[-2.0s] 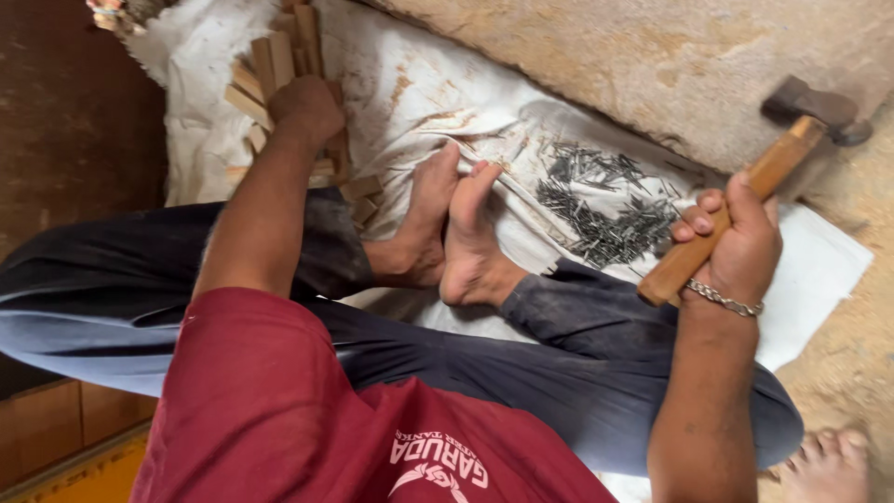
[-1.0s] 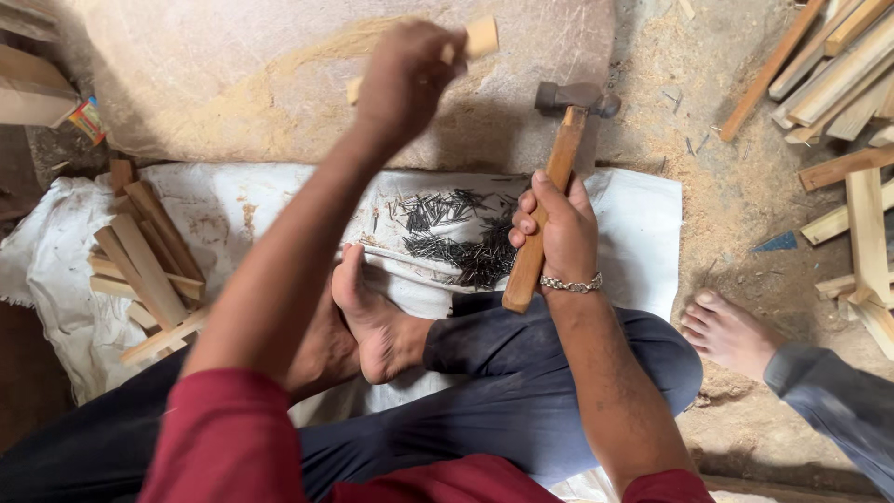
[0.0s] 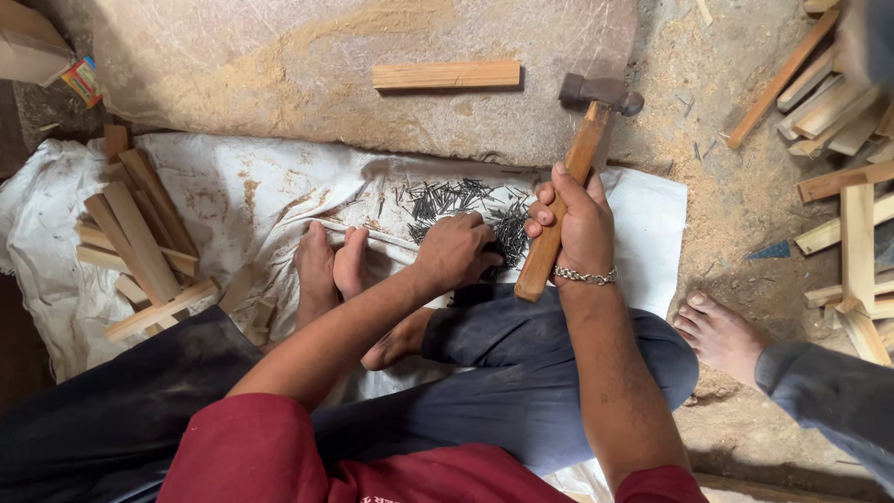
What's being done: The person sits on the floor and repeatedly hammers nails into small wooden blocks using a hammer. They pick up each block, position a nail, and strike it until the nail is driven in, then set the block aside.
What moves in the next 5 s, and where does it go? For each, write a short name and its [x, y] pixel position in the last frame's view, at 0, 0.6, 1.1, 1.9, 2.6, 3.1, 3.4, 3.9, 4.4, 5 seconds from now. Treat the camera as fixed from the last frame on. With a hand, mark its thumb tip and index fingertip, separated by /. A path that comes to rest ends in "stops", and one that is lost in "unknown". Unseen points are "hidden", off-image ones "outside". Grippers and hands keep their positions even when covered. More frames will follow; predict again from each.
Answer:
hammer with wooden handle: [568, 182] [570, 185] [569, 185] [569, 184] [566, 164] [555, 132] [553, 122] [564, 130] [565, 178] [569, 183]
light orange wooden block: [446, 74] [446, 74] [446, 74] [448, 74] [440, 66] [432, 60] [432, 58] [430, 55] [448, 68] [423, 91]
small dark nail: hidden [502, 256] [509, 193] [584, 30] [519, 13] outside [467, 1] [449, 31] stops
left hand: [494, 263]/[486, 247] [496, 253]/[482, 250] [482, 192]/[481, 184] [503, 59]/[513, 55] [515, 71]/[519, 48] [516, 73]/outside [516, 72]/outside [497, 63]/outside [505, 65]/[524, 17] [372, 69]/[341, 61]
right hand: [561, 166]/[564, 163] [561, 168]/[565, 164] [560, 168]/[563, 165] [556, 168]/[559, 170] [538, 172]/[570, 140] [531, 162]/[583, 114] [528, 155]/[584, 102] [527, 160]/[583, 113] [549, 165]/[555, 161] [558, 163]/[557, 163]

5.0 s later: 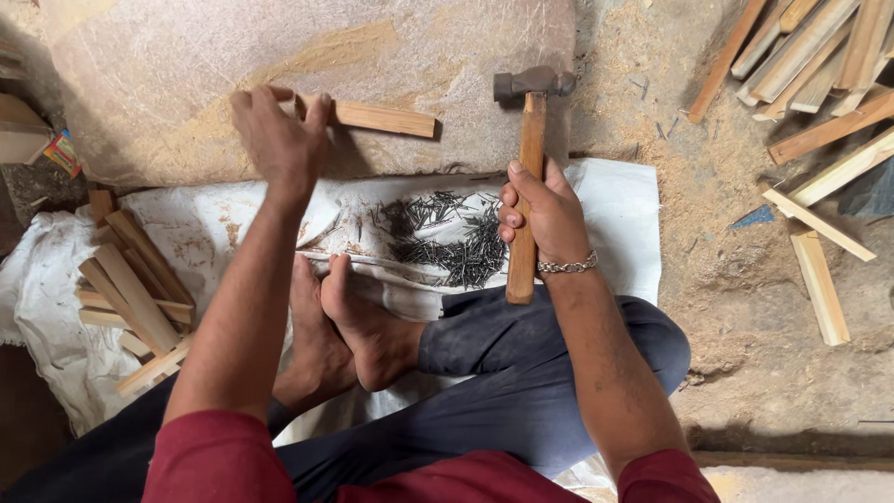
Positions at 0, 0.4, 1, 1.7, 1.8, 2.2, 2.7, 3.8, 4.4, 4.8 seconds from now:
hammer with wooden handle: [529, 182] [531, 180] [520, 132] [528, 172] [528, 175] [528, 174] [524, 165] [525, 165] [525, 164] [517, 145]
light orange wooden block: [366, 116] [407, 89] [392, 106] [392, 106] [392, 106] [392, 106] [392, 106] [410, 87] [402, 89] [388, 86]
small dark nail: [327, 73] [327, 73] [327, 73] [327, 73] [327, 73] [327, 73] [327, 73] [360, 92] [353, 90] [327, 89]
small dark nail: hidden hidden hidden hidden hidden [474, 262] [469, 206] [457, 70] [457, 76] [467, 77]
left hand: [327, 98]/[297, 95] [437, 95]/[432, 78] [474, 266]/[465, 259] [466, 271]/[454, 262] [473, 273]/[461, 260] [471, 263]/[462, 260] [462, 208]/[465, 201] [453, 72]/[455, 65] [455, 71]/[455, 73] [464, 80]/[454, 46]
right hand: [515, 164]/[516, 164] [517, 164]/[518, 161] [494, 145]/[540, 103] [500, 178]/[529, 135] [501, 178]/[528, 135] [501, 180]/[532, 136] [498, 179]/[537, 136] [499, 176]/[526, 135] [499, 176]/[525, 134] [492, 163]/[539, 115]

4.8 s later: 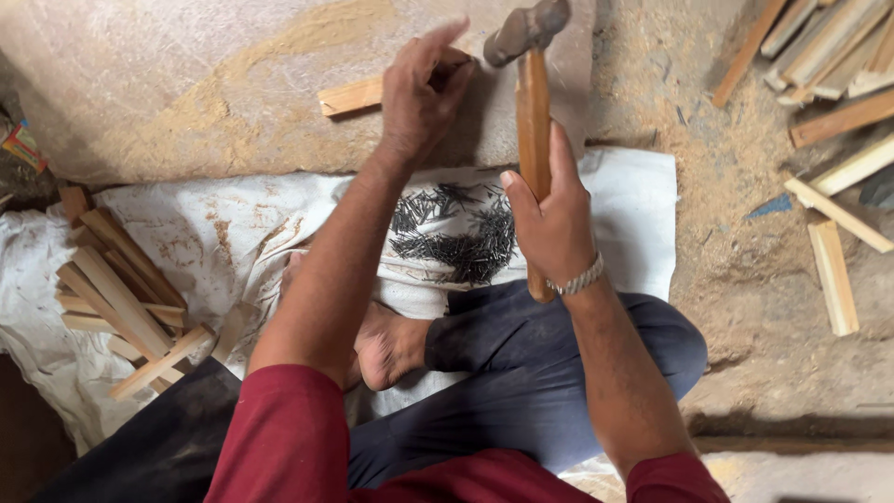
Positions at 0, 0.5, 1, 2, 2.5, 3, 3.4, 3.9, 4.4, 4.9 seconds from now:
hammer with wooden handle: [534, 147] [534, 125] [522, 141] [521, 187] [586, 161] [597, 118] [584, 131] [568, 152] [554, 160] [552, 158]
bunch of brown and pale wooden blocks: [120, 286] [120, 286] [120, 286] [120, 286] [120, 286] [156, 247] [172, 250] [161, 254] [147, 263] [154, 106]
left hand: [470, 64]/[459, 27] [470, 65]/outside [438, 71]/outside outside [104, 318]/[78, 311] [196, 259]/[138, 292] [216, 264]/[124, 272] [205, 246]/[119, 249] [198, 263]/[128, 262] [182, 85]/[158, 81]
right hand: [505, 166]/[559, 114] [514, 162]/[561, 104] [509, 177]/[549, 118] [514, 166]/[509, 166] [569, 139]/[570, 135] [596, 114]/[589, 108] [578, 125]/[575, 118] [557, 146]/[556, 126] [539, 158]/[538, 132] [539, 157]/[537, 128]

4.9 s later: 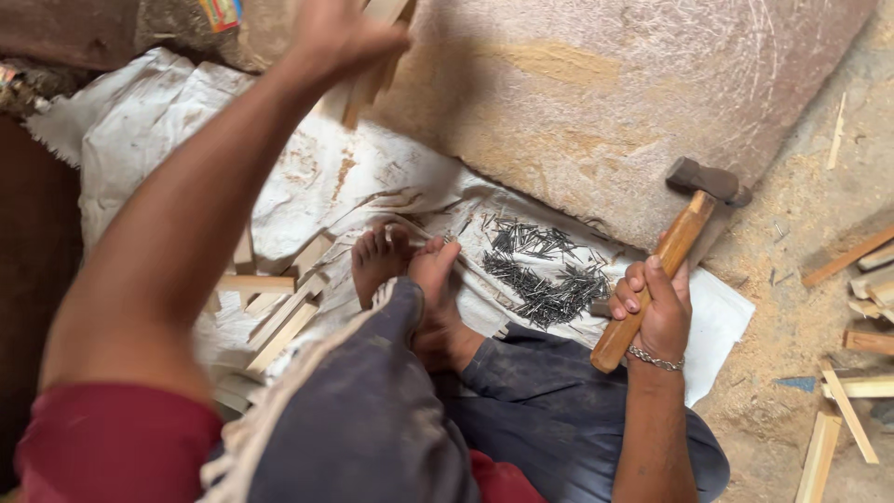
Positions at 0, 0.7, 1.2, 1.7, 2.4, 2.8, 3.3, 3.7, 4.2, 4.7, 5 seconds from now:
hammer with wooden handle: [664, 265] [696, 239] [709, 221] [713, 217] [704, 220] [692, 236] [693, 237] [676, 247] [668, 256] stops
bunch of brown and pale wooden blocks: [370, 49] outside stops
small bunch of pale wooden blocks: [289, 310] [289, 310] [289, 310] [289, 310] [293, 296] [292, 296] [210, 237] [207, 236] [218, 163] [286, 61] outside
pale wooden stick: [237, 282] [237, 282] [213, 266] [210, 225] [261, 303] [260, 303] hidden hidden hidden hidden hidden
tan wooden stick: hidden hidden [205, 234] [208, 236] [208, 236] [208, 236] [233, 287] hidden hidden hidden hidden
left hand: [398, 43]/[375, 27] [256, 205]/[199, 178] [269, 250]/[257, 252] [273, 237]/[249, 216] [325, 310]/[296, 284] [319, 306]/[298, 288] [252, 250]/[202, 234] [248, 246]/[192, 243] [255, 175]/[205, 148] unknown
right hand: [655, 260]/[661, 235] [697, 234]/[693, 223] [711, 225]/[703, 209] [710, 223]/[703, 201] [700, 222]/[692, 198] [690, 236]/[687, 210] [691, 231]/[686, 214] [672, 243]/[672, 224] [667, 250]/[668, 226] stops

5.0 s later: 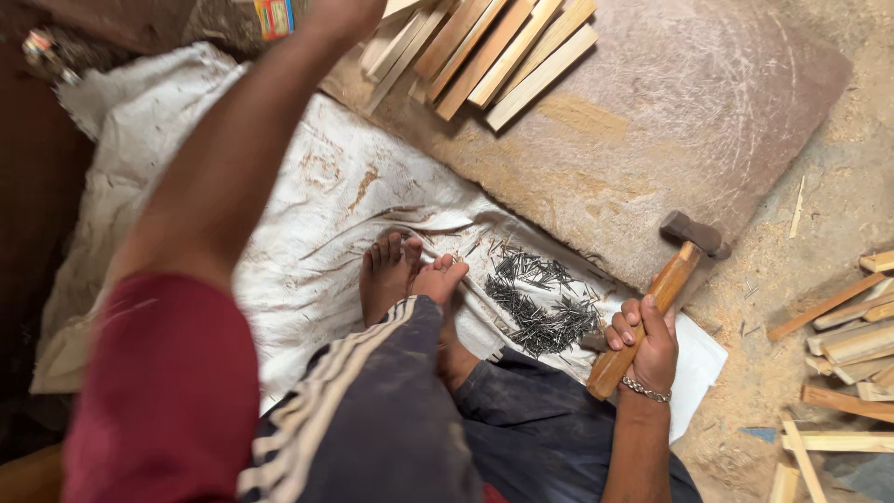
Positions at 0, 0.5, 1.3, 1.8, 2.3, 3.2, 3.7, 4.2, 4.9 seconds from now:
hammer with wooden handle: [654, 305] [641, 313] [643, 313] [642, 314] [623, 299] [642, 311] [645, 313] [668, 284] [635, 263]
two-tone wooden block: hidden [538, 104] [592, 184] [592, 184] [592, 184] [576, 176] stops
small dark nail: hidden hidden hidden hidden [560, 287] [620, 183] [622, 185] [626, 194] [623, 193]
left hand: outside/[388, 15] [548, 61]/[549, 102] [566, 272]/[550, 249] [518, 334]/[516, 330] [556, 294]/[552, 285] [616, 181]/[623, 179] [616, 182]/[626, 182] [620, 192]/[638, 159] [620, 197]/[641, 136]
right hand: [652, 299]/[654, 280] [646, 296]/[644, 283] [644, 296]/[643, 288] [638, 295]/[640, 292] [603, 294]/[642, 277] [632, 298]/[636, 283] [636, 299]/[638, 285] [637, 287]/[694, 274] [612, 278]/[664, 258]

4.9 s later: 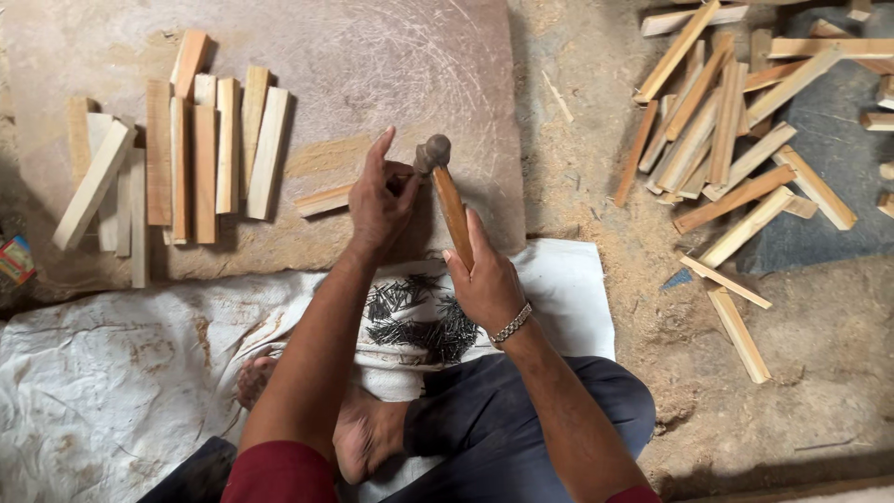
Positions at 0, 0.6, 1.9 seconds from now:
hammer with wooden handle: [457, 226] [476, 217] [517, 251]
two-tone wooden block: [355, 193] [361, 188] [392, 177]
left hand: [420, 180]/[387, 127] [399, 177]/[378, 121] [353, 160]/[332, 166]
right hand: [448, 252]/[476, 205] [459, 251]/[491, 204] [497, 253]/[515, 219]

